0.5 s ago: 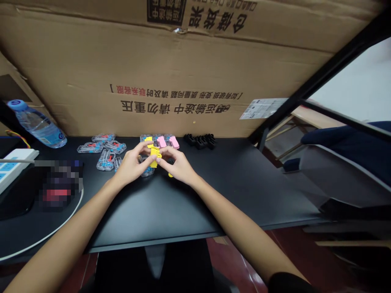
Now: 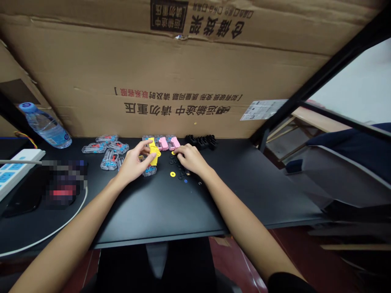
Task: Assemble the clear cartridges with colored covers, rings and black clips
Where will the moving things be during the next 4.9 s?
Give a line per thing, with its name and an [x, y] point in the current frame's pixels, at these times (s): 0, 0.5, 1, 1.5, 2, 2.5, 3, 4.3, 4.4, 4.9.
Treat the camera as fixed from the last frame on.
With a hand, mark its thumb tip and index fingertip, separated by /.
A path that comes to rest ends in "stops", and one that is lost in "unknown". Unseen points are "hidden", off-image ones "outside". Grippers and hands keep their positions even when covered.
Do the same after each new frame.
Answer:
small yellow ring: [173, 152] [162, 162] [162, 166] hidden hidden hidden hidden hidden hidden hidden
small yellow ring: [173, 174] [173, 174] [173, 174] [173, 174] [173, 174] [173, 174] [173, 174] [172, 173] [173, 174] [168, 168]
left hand: [155, 153]/[154, 142] [154, 154]/[154, 142] [156, 154]/[155, 143] [155, 155]/[155, 144] [157, 155]/[157, 148] [157, 156]/[158, 148] [157, 156]/[158, 149] [152, 154]/[153, 148] stops
right hand: [179, 154]/[171, 154] [163, 163]/[160, 165] [161, 167]/[159, 166] [162, 164]/[162, 165] [159, 156]/[160, 154] [159, 156]/[161, 153] [158, 157]/[161, 152] [171, 163]/[172, 173] [173, 165]/[173, 174] [167, 163]/[167, 162]

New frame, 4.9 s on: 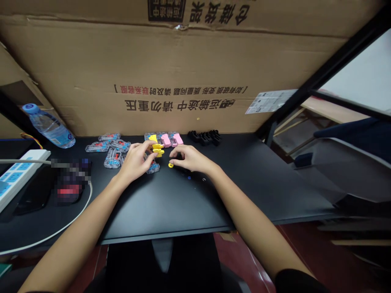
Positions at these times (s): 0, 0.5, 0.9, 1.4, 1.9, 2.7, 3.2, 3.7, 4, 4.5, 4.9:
yellow plastic cover: [158, 151] [158, 152] [158, 151] [163, 156] [163, 156] [164, 156] [162, 155] [165, 155] [168, 148] [172, 147] [176, 146]
left hand: [156, 153]/[157, 147] [153, 155]/[157, 150] [155, 155]/[158, 150] [160, 159]/[163, 153] [160, 159]/[163, 152] [163, 159]/[163, 153] [159, 157]/[160, 151] [158, 150]/[160, 145] [146, 149]/[150, 146] [157, 162]/[156, 162] [160, 176]/[161, 165]
right hand: [170, 161]/[169, 159] [168, 162]/[169, 163] [168, 165]/[169, 163] [170, 149]/[166, 148] [169, 152]/[162, 150] [167, 153]/[162, 154] [168, 156]/[161, 152] [166, 154]/[165, 153] [168, 151]/[168, 148] [170, 148]/[169, 143] [173, 145]/[170, 138]

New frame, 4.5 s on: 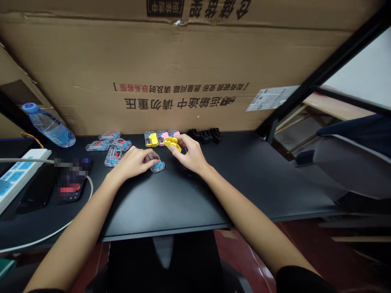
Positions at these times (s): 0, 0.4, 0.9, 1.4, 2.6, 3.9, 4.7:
yellow plastic cover: [172, 145] [176, 144] [177, 140] [171, 149] [168, 150] [166, 153] [165, 153]
clear cartridge with blue gears: [156, 164] [157, 165] [153, 144] [153, 142] [156, 144] stops
left hand: [157, 160]/[157, 160] [161, 174]/[162, 163] [157, 147]/[156, 140] [157, 144]/[156, 140] [160, 148]/[160, 140] [159, 147]/[159, 138] [156, 148]/[157, 138]
right hand: [170, 146]/[170, 141] [173, 143]/[170, 136] [176, 134]/[172, 128] [167, 142]/[167, 154] [163, 147]/[164, 154] [160, 150]/[159, 155] [159, 150]/[158, 155]

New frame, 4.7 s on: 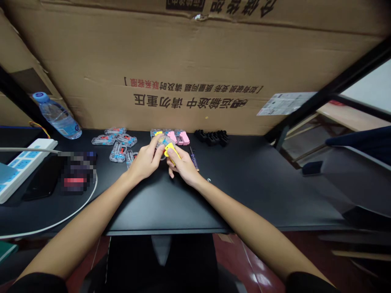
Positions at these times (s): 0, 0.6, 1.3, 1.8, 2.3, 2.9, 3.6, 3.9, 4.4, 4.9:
yellow plastic cover: [172, 152] [173, 149] [172, 142] [179, 137] [179, 136] [145, 128] [150, 139] [153, 136] stops
clear cartridge with blue gears: [163, 144] [164, 145] [164, 136] [168, 134] [168, 133] [137, 124] [145, 137] [148, 134] stops
clear cartridge with blue gears: [129, 158] [129, 158] [129, 158] [129, 158] [129, 158] [129, 158] [129, 158] [135, 160] [145, 163] [153, 165]
left hand: [164, 146]/[164, 136] [166, 146]/[165, 150] [170, 149]/[166, 150] [165, 142]/[161, 148] [164, 142]/[162, 146] [145, 134]/[142, 143] [144, 141]/[142, 144] [152, 148]/[153, 144] [154, 147]/[155, 142] [159, 153]/[155, 159]
right hand: [167, 148]/[165, 153] [171, 144]/[171, 151] [173, 143]/[173, 149] [183, 135]/[181, 142] [185, 134]/[182, 140] [171, 147]/[169, 146] [175, 148]/[170, 147] [181, 146]/[177, 143] [178, 147]/[175, 141] [181, 143]/[176, 139]

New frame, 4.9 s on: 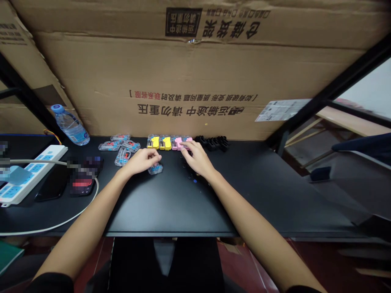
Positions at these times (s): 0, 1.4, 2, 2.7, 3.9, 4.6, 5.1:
clear cartridge with blue gears: [155, 168] [162, 167] stops
black plastic cover: hidden [202, 143] [202, 143] [200, 146] [165, 153] [163, 149] [162, 150]
left hand: [161, 157]/[157, 164] [162, 159]/[158, 167] [162, 159]/[158, 167] [164, 160]/[159, 168] [168, 158]/[164, 136] [165, 156]/[164, 139] [165, 155]/[166, 141]
right hand: [181, 149]/[177, 145] [216, 138]/[216, 138] [219, 139]/[214, 142] [196, 149]/[197, 145] [168, 167]/[165, 155] [194, 157]/[193, 156] [183, 149]/[183, 150]

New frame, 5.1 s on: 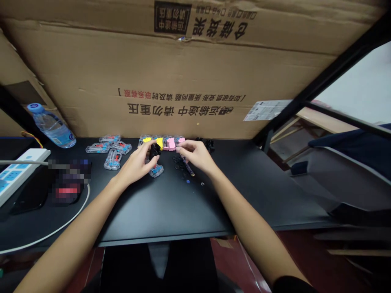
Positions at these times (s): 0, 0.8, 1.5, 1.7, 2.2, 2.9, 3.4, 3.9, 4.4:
black plastic cover: [154, 151] [157, 156] [161, 155] [161, 157] [159, 157] [157, 155] [153, 151] [156, 155] [156, 160]
left hand: [157, 157]/[157, 142] [158, 160]/[162, 145] [159, 161]/[165, 147] [160, 161]/[163, 150] [158, 162]/[161, 152] [156, 160]/[158, 152] [156, 156]/[155, 143] [160, 157]/[159, 156] [161, 161]/[159, 164]
right hand: [175, 149]/[175, 151] [161, 155]/[160, 158] [162, 157]/[162, 160] [162, 158]/[163, 161] [175, 149]/[174, 154] [177, 178]/[178, 173] [169, 176]/[171, 174] [170, 152]/[171, 153] [165, 158]/[161, 158]

